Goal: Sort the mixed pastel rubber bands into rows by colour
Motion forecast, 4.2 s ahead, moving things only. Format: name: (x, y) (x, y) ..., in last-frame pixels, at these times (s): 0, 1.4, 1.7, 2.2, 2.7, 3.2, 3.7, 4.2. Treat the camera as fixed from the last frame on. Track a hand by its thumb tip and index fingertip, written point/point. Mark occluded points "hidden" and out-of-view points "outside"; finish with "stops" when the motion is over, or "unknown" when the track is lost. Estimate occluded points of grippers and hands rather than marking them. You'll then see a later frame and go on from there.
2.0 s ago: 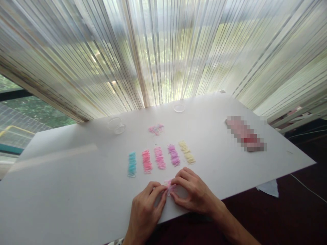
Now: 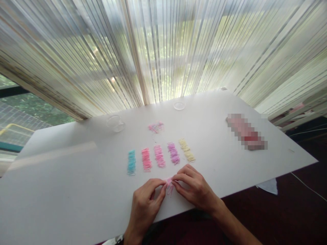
left hand: (164, 187)/(167, 186) (164, 184)/(167, 184) (164, 184)/(167, 184) (160, 185)/(164, 182) (162, 186)/(166, 183) (161, 186)/(164, 187) (162, 194)/(164, 193) (160, 193)/(165, 194)
right hand: (175, 181)/(171, 182) (180, 170)/(175, 168) (179, 169)/(174, 167) (184, 174)/(179, 175) (181, 183)/(177, 185) (181, 181)/(177, 185) (179, 185)/(175, 186) (179, 184)/(175, 187)

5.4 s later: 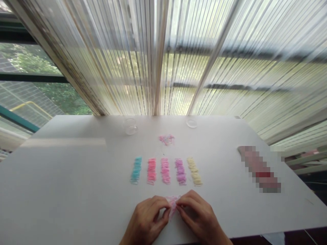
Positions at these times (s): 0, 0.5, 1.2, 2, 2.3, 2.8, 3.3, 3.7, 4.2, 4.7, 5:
light pink rubber band: hidden hidden (152, 185) (166, 187) (167, 186) (166, 184) (166, 185) (166, 184) (166, 184) (166, 185) hidden
left hand: (166, 208)/(171, 211) (167, 206)/(170, 209) (147, 190)/(147, 186) (162, 191)/(164, 192) (164, 192)/(167, 189) (163, 190)/(167, 184) (163, 191)/(166, 185) (163, 191)/(167, 183) (162, 190)/(166, 183) (163, 192)/(166, 189) (164, 200)/(167, 196)
right hand: (181, 206)/(176, 208) (181, 205)/(177, 208) (181, 204)/(177, 206) (181, 204)/(177, 206) (181, 204)/(177, 207) (181, 205)/(177, 207) (178, 200)/(170, 189) (178, 194)/(166, 184) (178, 194)/(167, 184) (184, 198)/(176, 190) (188, 205)/(181, 199)

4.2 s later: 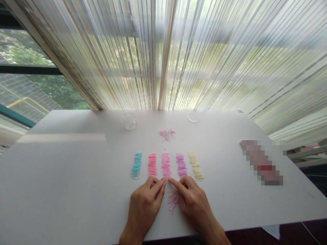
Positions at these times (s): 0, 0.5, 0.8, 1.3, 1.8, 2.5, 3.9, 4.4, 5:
left hand: (164, 185)/(167, 178) (164, 187)/(167, 184) (165, 194)/(169, 190) (166, 197)/(169, 192) (166, 197)/(170, 193) (174, 202)/(178, 201) (152, 184)/(151, 183) (152, 179)/(151, 177) (154, 179)/(152, 178)
right hand: (179, 188)/(168, 178) (186, 192)/(178, 184) (189, 199)/(182, 193) (183, 197)/(181, 197) (186, 198)/(182, 199) stops

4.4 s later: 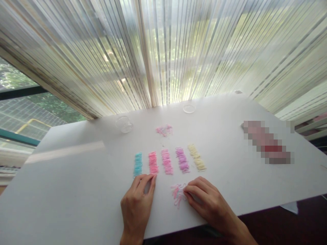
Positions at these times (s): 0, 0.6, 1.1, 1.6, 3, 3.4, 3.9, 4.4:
left hand: (153, 177)/(153, 176) (155, 178)/(154, 177) (179, 198)/(182, 193) (175, 194)/(180, 192) (155, 190)/(157, 188) (156, 185)/(156, 180) (154, 188)/(155, 184) (155, 184)/(154, 179)

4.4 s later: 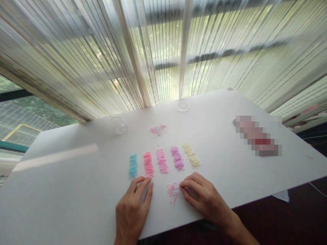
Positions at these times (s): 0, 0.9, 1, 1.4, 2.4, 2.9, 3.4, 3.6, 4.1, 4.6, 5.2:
light pink rubber band: hidden hidden hidden hidden (174, 188) (162, 179) (163, 176) (163, 175) (165, 174) (165, 176) (166, 173)
left hand: (149, 184)/(149, 179) (150, 182)/(151, 177) (151, 183)/(152, 179) (173, 194)/(175, 188) (171, 193)/(174, 192) (158, 184)/(161, 181) (159, 181)/(161, 178) (160, 180)/(160, 176) (162, 182)/(163, 178) (165, 181)/(166, 180) (166, 178)/(167, 174)

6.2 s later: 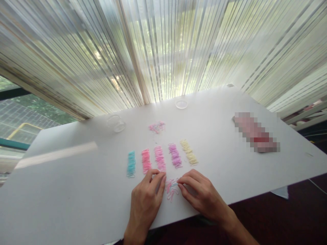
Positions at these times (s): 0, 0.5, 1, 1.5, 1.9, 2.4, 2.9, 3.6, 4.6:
yellow rubber band: hidden hidden hidden hidden hidden (174, 183) (193, 168) (193, 166) (193, 163)
left hand: (163, 179)/(165, 176) (162, 175)/(164, 172) (160, 182)/(162, 179) (164, 187)/(166, 187) (166, 190)/(170, 187) (167, 188)/(170, 188) (164, 188)/(166, 184) stops
right hand: (181, 185)/(177, 185) (181, 185)/(177, 185) (180, 185)/(177, 186) (180, 184)/(177, 186) (178, 187)/(174, 183) (178, 186)/(175, 186) (200, 171)/(196, 171) (193, 176)/(189, 171) (193, 173)/(190, 167)

